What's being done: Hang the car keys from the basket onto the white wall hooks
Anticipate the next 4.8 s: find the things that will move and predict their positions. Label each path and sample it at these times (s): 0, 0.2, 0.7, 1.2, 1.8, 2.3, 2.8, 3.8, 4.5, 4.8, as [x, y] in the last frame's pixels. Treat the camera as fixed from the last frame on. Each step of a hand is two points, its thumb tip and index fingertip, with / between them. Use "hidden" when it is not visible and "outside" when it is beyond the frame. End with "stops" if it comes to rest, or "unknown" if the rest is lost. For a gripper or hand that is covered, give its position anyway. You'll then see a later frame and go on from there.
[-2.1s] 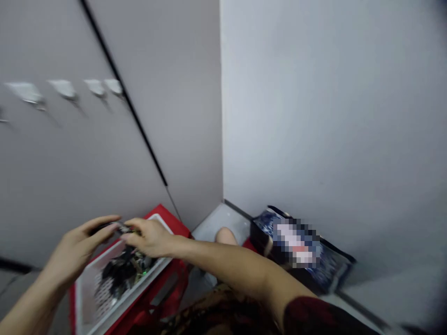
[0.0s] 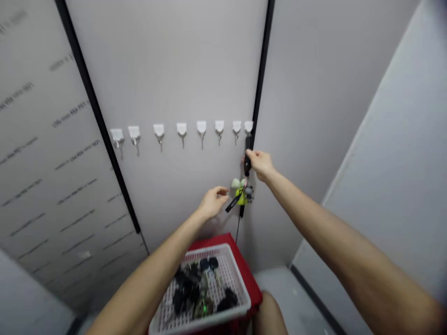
black keys with silver clip: hidden hidden [206, 271] [210, 253] [209, 243] [206, 235] [234, 155] stops
black keys on large silver ring: hidden hidden hidden hidden hidden hidden hidden [190, 273] [187, 252] [201, 231]
left hand: [227, 197]/[229, 192] [211, 247]/[214, 240] [200, 270]/[201, 262] [200, 254]/[206, 251] [199, 248]/[198, 242] [205, 228]/[208, 222] [224, 184]/[226, 181] [183, 275]/[190, 266] [182, 240]/[179, 233] [200, 233]/[201, 225]
right hand: [247, 150]/[245, 155] [241, 196]/[241, 187] [207, 265]/[208, 268] [207, 242]/[208, 248] [209, 229]/[209, 236] [211, 231]/[207, 229] [235, 139]/[232, 147] [201, 279]/[195, 273] [195, 254]/[193, 261] [202, 223]/[201, 226]

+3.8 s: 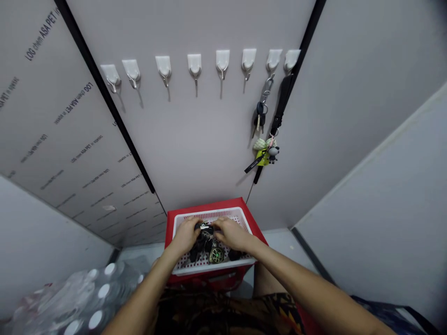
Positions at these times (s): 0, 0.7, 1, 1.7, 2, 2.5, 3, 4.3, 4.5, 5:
black keys on large silver ring: [205, 229] [203, 212] [218, 193] [237, 96] [241, 101] stops
keys with broad black heads: hidden hidden hidden hidden hidden [207, 235] [214, 221] [212, 200] [207, 199] [211, 174]
left hand: [199, 230]/[205, 224] [198, 201]/[195, 195] [218, 195]/[218, 188] [238, 110]/[231, 99] [217, 187]/[219, 179] [202, 237]/[209, 232] [194, 226]/[198, 221] [209, 202]/[211, 202] [207, 200]/[208, 200] [200, 175]/[201, 169]
right hand: [216, 235]/[210, 229] [211, 214]/[209, 220] [220, 185]/[218, 188] [250, 79]/[250, 76] [235, 159]/[229, 152] [216, 241]/[214, 241] [224, 212]/[225, 216] [224, 194]/[220, 179] [215, 204]/[212, 203] [221, 169]/[219, 173]

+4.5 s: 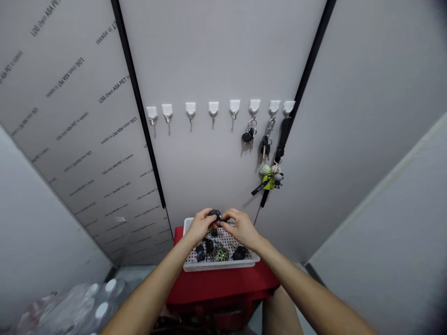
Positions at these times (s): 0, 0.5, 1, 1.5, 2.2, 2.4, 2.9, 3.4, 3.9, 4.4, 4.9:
keys with broad black heads: [217, 217] [222, 192] [231, 122] [231, 134] stops
bunch of black and silver keys: hidden [209, 246] [209, 246] [209, 246] [207, 233] [205, 227] [210, 221] [205, 218] [205, 211] [210, 168] [211, 125]
left hand: [217, 217]/[218, 217] [212, 193]/[213, 188] [230, 135]/[229, 119] [206, 219]/[209, 216] [203, 230]/[205, 228] [202, 223]/[203, 220] [207, 217]/[208, 209] [208, 208]/[207, 202] [205, 199]/[201, 192] [211, 173]/[208, 161] [202, 130]/[206, 119]
right hand: [224, 221]/[222, 220] [231, 190]/[229, 193] [239, 114]/[236, 114] [228, 204]/[222, 200] [220, 229]/[218, 232] [221, 228]/[219, 231] [213, 216]/[210, 217] [210, 213]/[207, 215] [208, 205]/[206, 208] [213, 159]/[212, 165] [215, 114]/[212, 119]

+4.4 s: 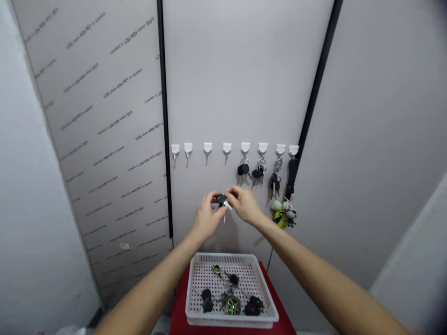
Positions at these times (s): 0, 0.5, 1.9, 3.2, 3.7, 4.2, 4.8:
bunch of black and silver keys: [223, 202] [224, 163] [225, 168] stops
keys with green and brass ornament: [231, 302] [231, 302] [229, 287] [204, 173] [205, 182] stops
small black key bunch: [207, 300] [207, 300] [207, 300] [207, 300] [205, 299] [207, 297] [208, 255]
left hand: [224, 208]/[221, 196] [217, 167]/[221, 157] [222, 280]/[225, 265] [205, 172]/[204, 163] [196, 252]/[200, 246] [198, 270]/[204, 267] [206, 258]/[210, 249]
right hand: [227, 194]/[225, 199] [228, 154]/[226, 157] [232, 263]/[227, 265] [211, 158]/[205, 156] [206, 298]/[202, 290] [215, 300]/[208, 295] [206, 250]/[206, 252]

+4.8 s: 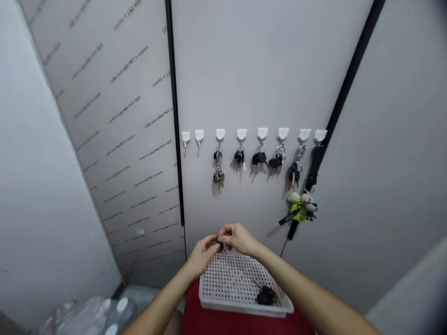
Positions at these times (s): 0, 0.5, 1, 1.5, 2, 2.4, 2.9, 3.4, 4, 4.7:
small black key bunch: [221, 244] [199, 150] [198, 154] stops
bunch of black-headed keys: [266, 296] [266, 296] [266, 296] [265, 291] [239, 266] [222, 239] [184, 168] [182, 157] stops
left hand: [220, 247]/[223, 238] [197, 153]/[201, 154] [203, 186]/[204, 187] [242, 284]/[244, 280] [244, 278]/[243, 256] [217, 235]/[220, 229] [185, 164]/[189, 165] [180, 158]/[184, 160] [225, 176]/[204, 145] [193, 165]/[185, 153]
right hand: [219, 239]/[219, 241] [200, 142]/[198, 141] [210, 163]/[205, 160] [275, 296]/[260, 287] [246, 266]/[244, 269] [225, 231]/[226, 235] [186, 157]/[185, 157] [187, 148]/[183, 147] [232, 180]/[254, 147] [216, 163]/[219, 157]

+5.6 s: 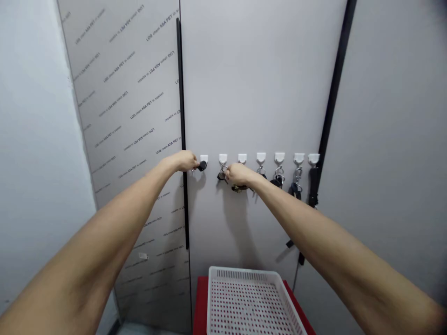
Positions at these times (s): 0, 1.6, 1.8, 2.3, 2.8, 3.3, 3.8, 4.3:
keys with broad black heads: [262, 175] [262, 175] [262, 175] [262, 175] [262, 175] [264, 162] [256, 199] hidden
bunch of black and silver keys: [242, 178] [242, 178] [242, 178] [242, 178] [242, 178] [245, 170] [248, 158] [253, 292]
keys with green and brass ornament: [230, 181] [225, 189] [232, 177] [237, 250] [266, 329] stops
small black key bunch: [202, 166] [214, 208] [210, 208] [230, 271] hidden hidden hidden hidden
left hand: [199, 166]/[195, 171] [208, 209]/[208, 216] [204, 209]/[205, 216] [224, 269]/[224, 274] [237, 209]/[231, 201] [244, 162]/[243, 166] [250, 150]/[250, 153] [250, 283]/[252, 289]
right hand: [225, 175]/[228, 181] [225, 171]/[223, 178] [227, 159]/[228, 165] [235, 235]/[232, 240] [267, 199]/[262, 192] [264, 161]/[264, 157] [259, 197]/[255, 192] unknown

